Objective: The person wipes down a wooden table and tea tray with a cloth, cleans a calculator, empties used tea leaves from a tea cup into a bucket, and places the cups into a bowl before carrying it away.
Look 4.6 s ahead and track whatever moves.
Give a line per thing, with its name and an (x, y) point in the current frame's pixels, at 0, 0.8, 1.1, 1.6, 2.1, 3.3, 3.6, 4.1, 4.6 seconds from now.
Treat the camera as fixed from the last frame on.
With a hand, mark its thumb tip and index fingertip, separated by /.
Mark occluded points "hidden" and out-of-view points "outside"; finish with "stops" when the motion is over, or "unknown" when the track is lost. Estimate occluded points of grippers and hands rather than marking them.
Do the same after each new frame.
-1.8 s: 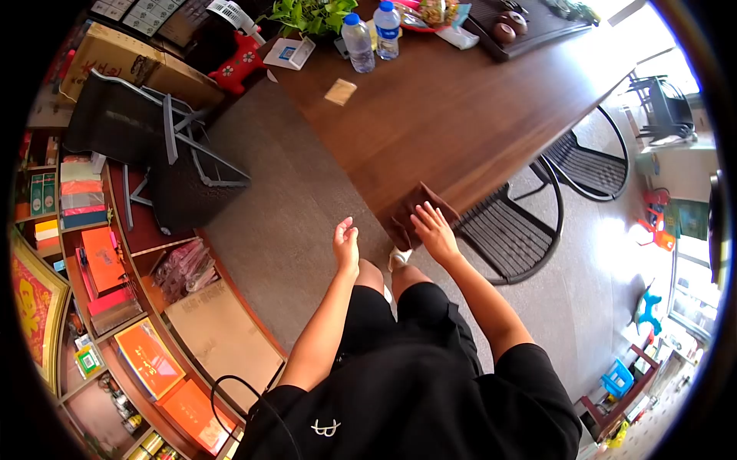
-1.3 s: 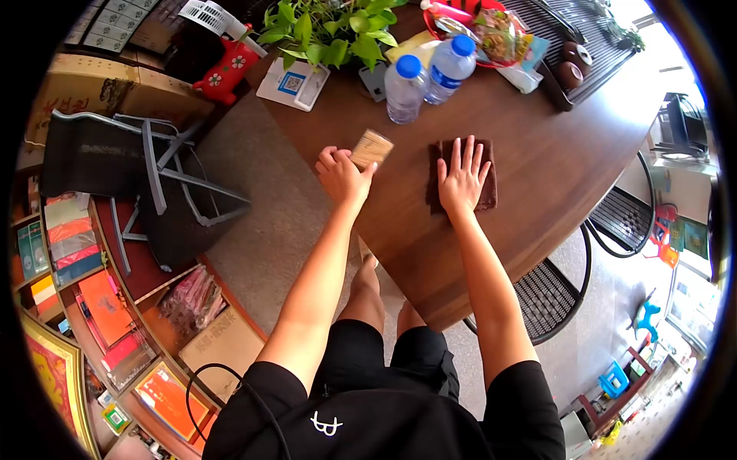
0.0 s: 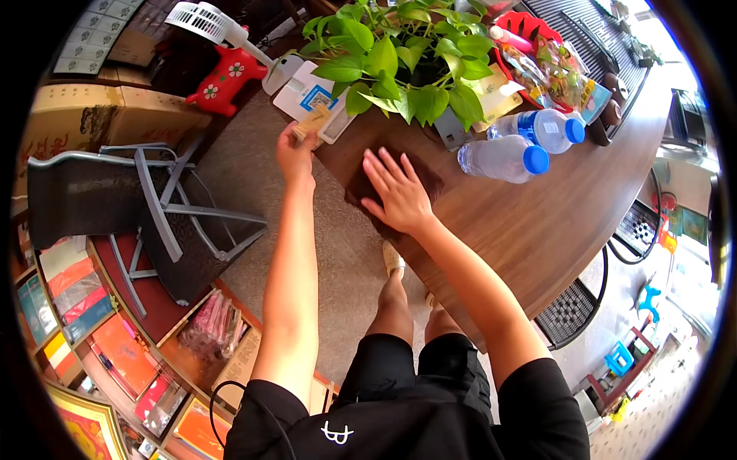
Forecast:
brown wiping cloth: (393, 191) (472, 214) (486, 245) (491, 172) (537, 197) (568, 194) (502, 299) (581, 189) (581, 133)
clear toothpick box: (310, 123) (394, 145) (403, 139) (403, 139) (403, 139) (403, 139) hidden hidden hidden
clear water bottle with blue cap: (501, 159) (501, 159) (501, 159) (436, 176) (454, 178) stops
water bottle with blue label: (537, 130) (537, 130) (537, 130) (537, 130) (537, 130) (494, 169) stops
white plastic packet: (573, 117) (573, 117) (573, 117) (573, 117) (573, 117) (573, 117) (573, 117) (583, 139) (516, 147)
left hand: (312, 131)/(299, 124) (396, 157)/(357, 146) (513, 194)/(491, 150) (450, 181)/(411, 162) (551, 168)/(531, 129) (506, 200)/(475, 175) (559, 206)/(557, 189) (593, 169)/(593, 158) (549, 193)/(552, 177)
right hand: (365, 201)/(367, 163) (441, 212)/(466, 187) (451, 251)/(478, 223) (466, 168)/(483, 141) (521, 188)/(541, 172) (560, 180)/(578, 172) (491, 317)/(490, 296) (565, 187)/(574, 165) (575, 127)/(583, 112)

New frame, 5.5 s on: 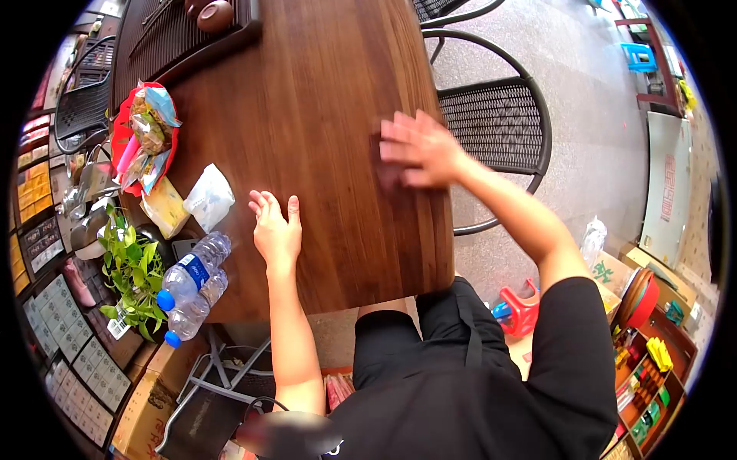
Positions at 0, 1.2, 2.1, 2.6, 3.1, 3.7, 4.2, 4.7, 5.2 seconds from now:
brown wiping cloth: (405, 155) (411, 90) outside outside outside outside outside outside hidden
left hand: (296, 199)/(265, 192) (390, 103)/(356, 111) (403, 23)/(367, 41) (406, 7)/(363, 35) (409, 9)/(362, 36) (410, 24)/(361, 47) (409, 24)/(359, 45) outside outside
right hand: (406, 175)/(384, 148) (406, 126)/(379, 96) outside outside outside outside outside outside unknown

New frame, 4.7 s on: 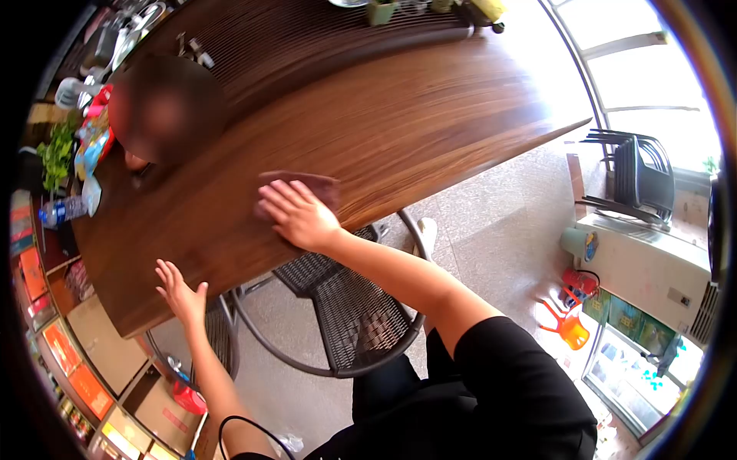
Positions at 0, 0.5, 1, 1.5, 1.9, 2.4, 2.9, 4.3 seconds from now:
brown wiping cloth: (298, 201) (497, 70) (482, 123) (540, 109) (505, 50) (525, 42) (519, 19) (537, 40)
left hand: (199, 285)/(167, 259) (394, 188)/(366, 167) (427, 158)/(389, 157) (435, 161)/(392, 150) (492, 58)/(478, 56) (505, 21)/(498, 25) (505, 34)/(500, 36) (501, 36)/(499, 40)
right hand: (276, 227)/(266, 199) (484, 56)/(492, 45) (475, 139)/(462, 113) (526, 108)/(530, 89) (489, 50)/(488, 33) (514, 45)/(506, 33) (514, 28)/(502, 10) (530, 47)/(524, 30)

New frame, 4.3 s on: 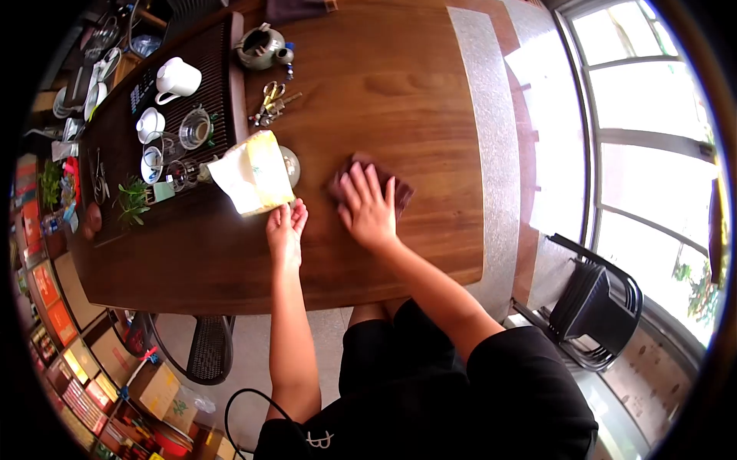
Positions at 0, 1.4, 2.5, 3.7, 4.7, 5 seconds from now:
brown wiping cloth: (370, 190) (418, 8) (316, 70) (265, 45) (323, 48) (290, 13)
yellow-handled scissors: (272, 94) (272, 94) (330, 139) (342, 158) stops
bunch of keys: (269, 113) (269, 113) (322, 144) (338, 155) stops
round ceramic ashtray: (260, 48) (260, 48) (260, 48) (284, 116) stops
folded dark purple towel: (299, 8) (299, 8) (299, 8) (299, 8) (298, 3) (278, 36)
left hand: (282, 202)/(291, 201) (411, 157)/(364, 159) (353, 121)/(336, 121) (288, 83)/(256, 122) outside/(304, 7) (282, 24)/(269, 38)
right hand: (341, 208)/(346, 177) (392, 8)/outside (315, 84)/(298, 76) (259, 67)/(242, 53) (335, 64)/(306, 57) (286, 42)/(264, 40)

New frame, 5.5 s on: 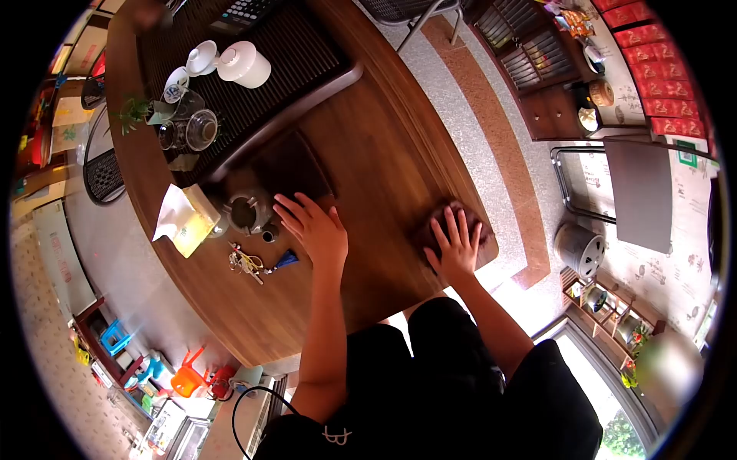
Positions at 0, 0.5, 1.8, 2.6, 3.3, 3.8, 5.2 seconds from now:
brown wiping cloth: (455, 236) (394, 131) (396, 77) outside outside outside outside
black calculator: (240, 11) (240, 11) (240, 11) (240, 11) (240, 11) (240, 11) outside
left hand: (334, 207)/(297, 193) (325, 190)/(313, 173) (321, 163)/(316, 170) (335, 158)/(318, 160) outside outside outside
right hand: (426, 249)/(431, 217) (362, 141)/(366, 111) (384, 78)/(374, 60) outside outside outside outside

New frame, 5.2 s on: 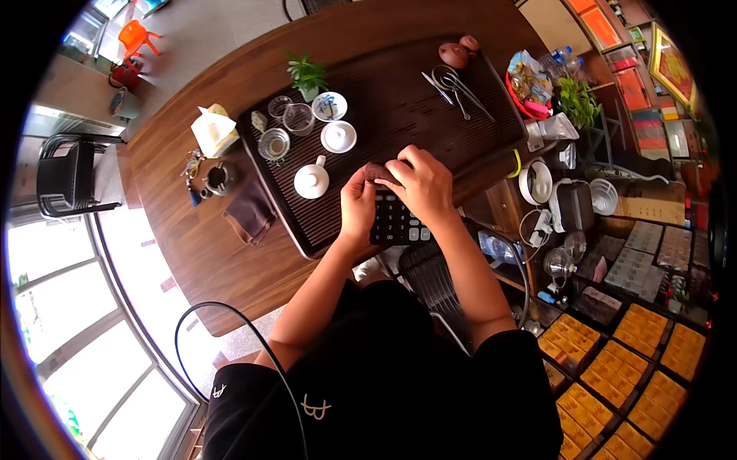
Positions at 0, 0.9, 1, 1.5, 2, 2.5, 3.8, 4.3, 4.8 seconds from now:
brown wiping cloth: (381, 175) (305, 175) (292, 185) (374, 113) (456, 77) (407, 107) (395, 110) (408, 114) (438, 51)
black calculator: (397, 213) (311, 191) (315, 187) (392, 161) (404, 125) (372, 136) (323, 68) (345, 85) (368, 112)
left hand: (373, 172)/(382, 167) (255, 152)/(270, 133) (252, 145)/(273, 139) (353, 123)/(352, 99) (344, 102)/(338, 99) (307, 113)/(311, 112) (273, 99)/(300, 82) (299, 104)/(317, 98) (328, 113)/(342, 116)
right hand: (384, 181)/(394, 168) (322, 187)/(311, 167) (310, 198)/(296, 180) (369, 118)/(368, 77) (461, 52)/(429, 54) (395, 71)/(376, 88) (439, 69)/(390, 83) (408, 62)/(377, 61) (429, 45)/(409, 43)

